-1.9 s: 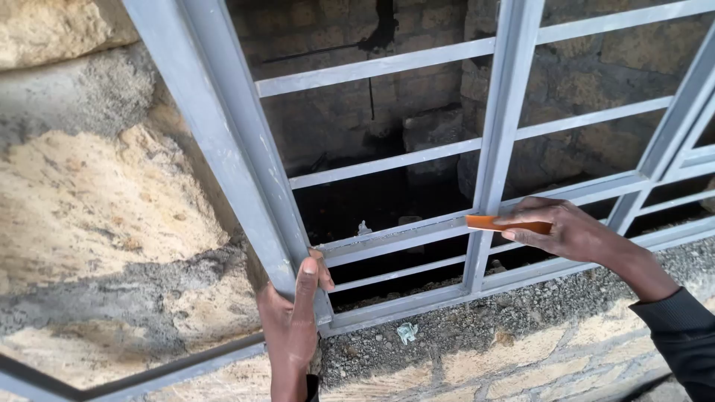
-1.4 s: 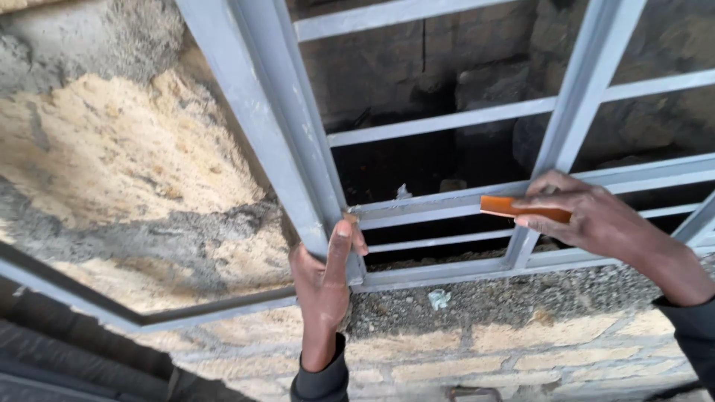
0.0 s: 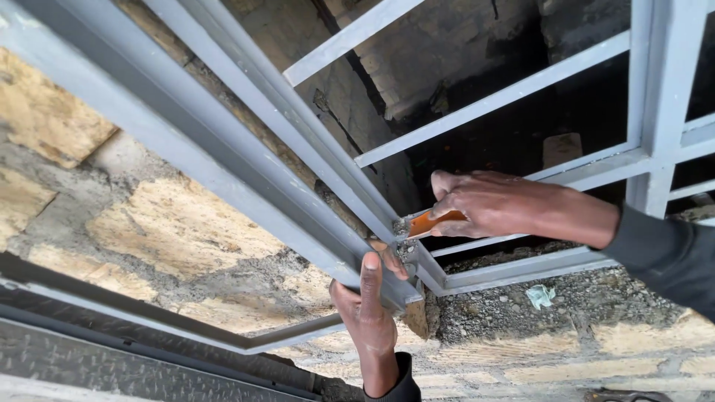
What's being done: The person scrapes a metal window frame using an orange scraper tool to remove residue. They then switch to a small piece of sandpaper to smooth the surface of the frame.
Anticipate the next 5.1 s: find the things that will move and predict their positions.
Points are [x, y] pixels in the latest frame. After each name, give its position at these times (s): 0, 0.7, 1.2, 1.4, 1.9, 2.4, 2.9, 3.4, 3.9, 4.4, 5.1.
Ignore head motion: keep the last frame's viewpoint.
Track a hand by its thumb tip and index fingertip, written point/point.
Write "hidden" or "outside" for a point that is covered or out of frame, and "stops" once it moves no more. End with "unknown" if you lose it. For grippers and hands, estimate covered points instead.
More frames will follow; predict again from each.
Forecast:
orange plastic scraper: [438, 221] [432, 226] [426, 251] [421, 259] [407, 243] [417, 244] [415, 251] [418, 234] [431, 233] [484, 224] [464, 210]
left hand: [375, 255]/[402, 282] [365, 253]/[395, 289] [372, 252]/[394, 266] [372, 251]/[397, 265] [371, 259]/[388, 248] [374, 258]/[394, 251] [371, 262]/[391, 253] [371, 257]/[393, 253] [370, 251]/[387, 252] [370, 257]/[390, 242] [373, 249]/[396, 249]
right hand: [436, 235]/[436, 227] [438, 241]/[434, 227] [438, 254]/[444, 265] [435, 264]/[434, 263] [420, 243]/[426, 239] [432, 250]/[441, 250] [427, 255]/[438, 259] [431, 237]/[447, 238] [445, 242]/[466, 259] [501, 250]/[492, 217] [471, 154]/[447, 148]

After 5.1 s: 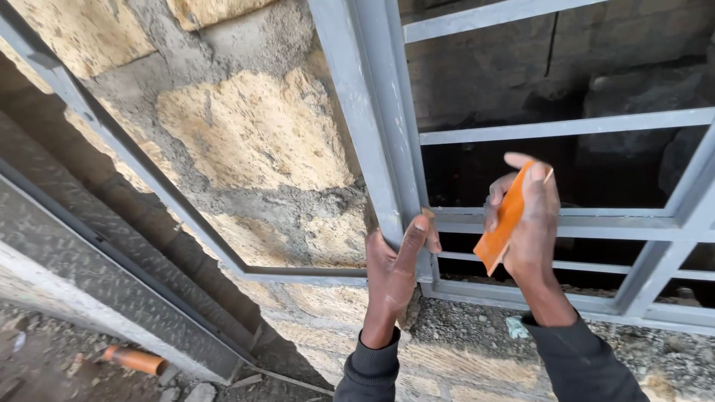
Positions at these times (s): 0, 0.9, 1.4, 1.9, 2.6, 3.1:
orange plastic scraper: [505, 218] [470, 202] [480, 197] [486, 193] [499, 208] [482, 215]
left hand: [422, 218]/[436, 228] [428, 217]/[441, 248] [429, 219]/[428, 232] [448, 212]/[457, 224] [452, 208]/[466, 215] [453, 211]/[465, 222]
right hand: [538, 168]/[509, 158] [500, 198]/[463, 174] [410, 174]/[413, 190] [562, 167]/[523, 200] [581, 186]/[543, 212] [569, 184]/[533, 214]

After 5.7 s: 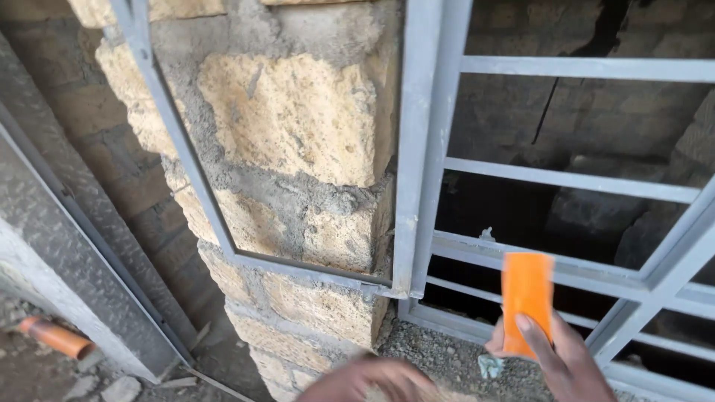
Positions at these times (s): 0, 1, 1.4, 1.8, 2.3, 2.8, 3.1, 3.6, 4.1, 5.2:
orange plastic scraper: [527, 304] [460, 255] [455, 241] [454, 250] [499, 249] [459, 246] [455, 241] [452, 245] [451, 254] [451, 264]
left hand: [390, 401]/[395, 381] [208, 145]/[164, 156] [200, 146]/[143, 160] [193, 145]/[143, 148] [194, 146]/[172, 144] [195, 152]/[185, 166] [199, 154]/[175, 159] [206, 151]/[200, 161] [207, 154]/[201, 165] [206, 157]/[201, 168]
right hand: [520, 318]/[503, 316] [478, 265]/[467, 262] [506, 261]/[471, 240] [490, 266]/[472, 257] [518, 262]/[492, 253] [470, 270]/[460, 222] [475, 265]/[470, 231] [480, 259]/[463, 241] [500, 283]/[465, 254] [485, 295]/[458, 260]

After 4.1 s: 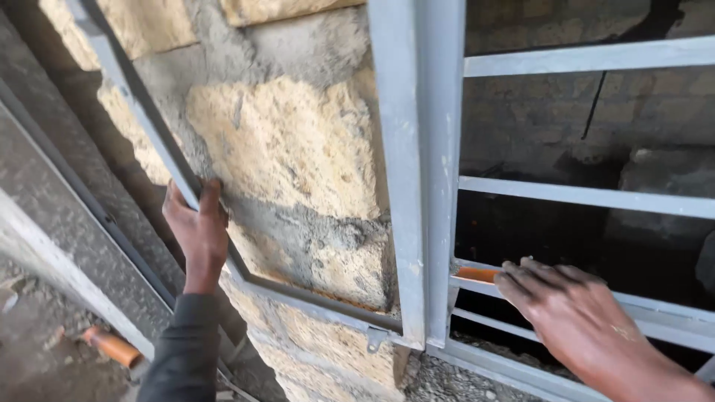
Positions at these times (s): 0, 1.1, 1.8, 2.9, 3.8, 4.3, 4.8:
orange plastic scraper: [483, 275] [483, 286] [485, 269] [496, 301] [479, 305] [500, 399] hidden
left hand: [214, 176]/[209, 187] [214, 179]/[209, 191] [214, 178]/[210, 190] [215, 176]/[207, 186] [210, 180]/[202, 190] [214, 170]/[209, 183] [229, 167]/[223, 167]
right hand: [544, 309]/[499, 275] [526, 321]/[492, 282] [535, 318]/[500, 272] [499, 292]/[494, 261] [483, 295]/[467, 263] outside/[515, 356] unknown

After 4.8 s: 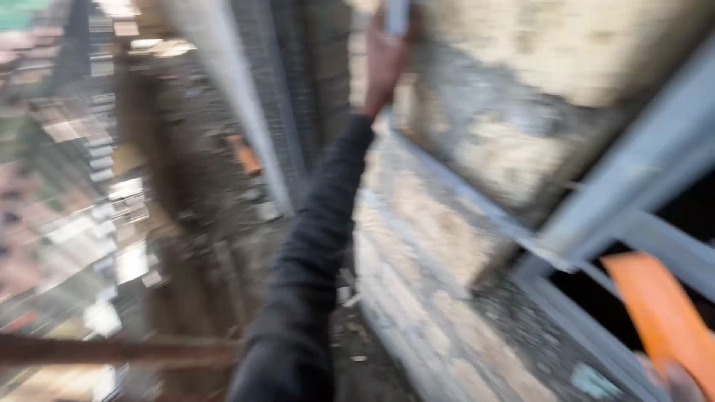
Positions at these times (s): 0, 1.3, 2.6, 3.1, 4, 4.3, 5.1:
orange plastic scraper: hidden [693, 230] [705, 252] [686, 228] outside outside [710, 244]
left hand: [419, 18]/[411, 16] [409, 10]/[401, 20] [410, 13]/[406, 20] [414, 13]/[405, 22] [414, 12]/[403, 21] [413, 11]/[396, 11] [411, 9]/[398, 23]

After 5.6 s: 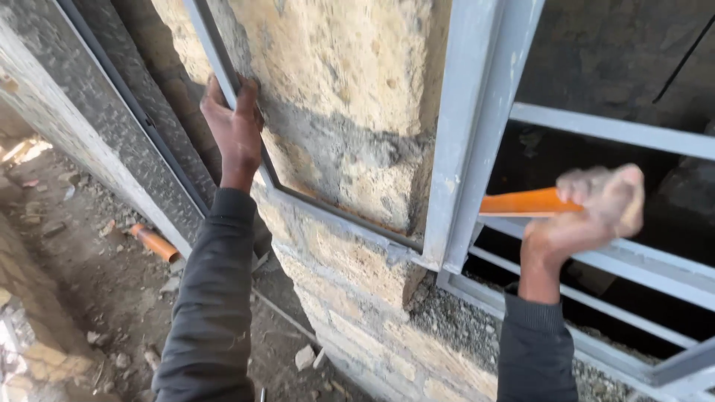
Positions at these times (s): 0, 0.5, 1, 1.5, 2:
orange plastic scraper: [535, 202] [537, 195] [604, 261] [513, 309] [468, 332]
right hand: [625, 174]/[603, 198] [624, 168]/[592, 195] outside/[680, 265] [484, 327]/[486, 331] [433, 349]/[433, 305]

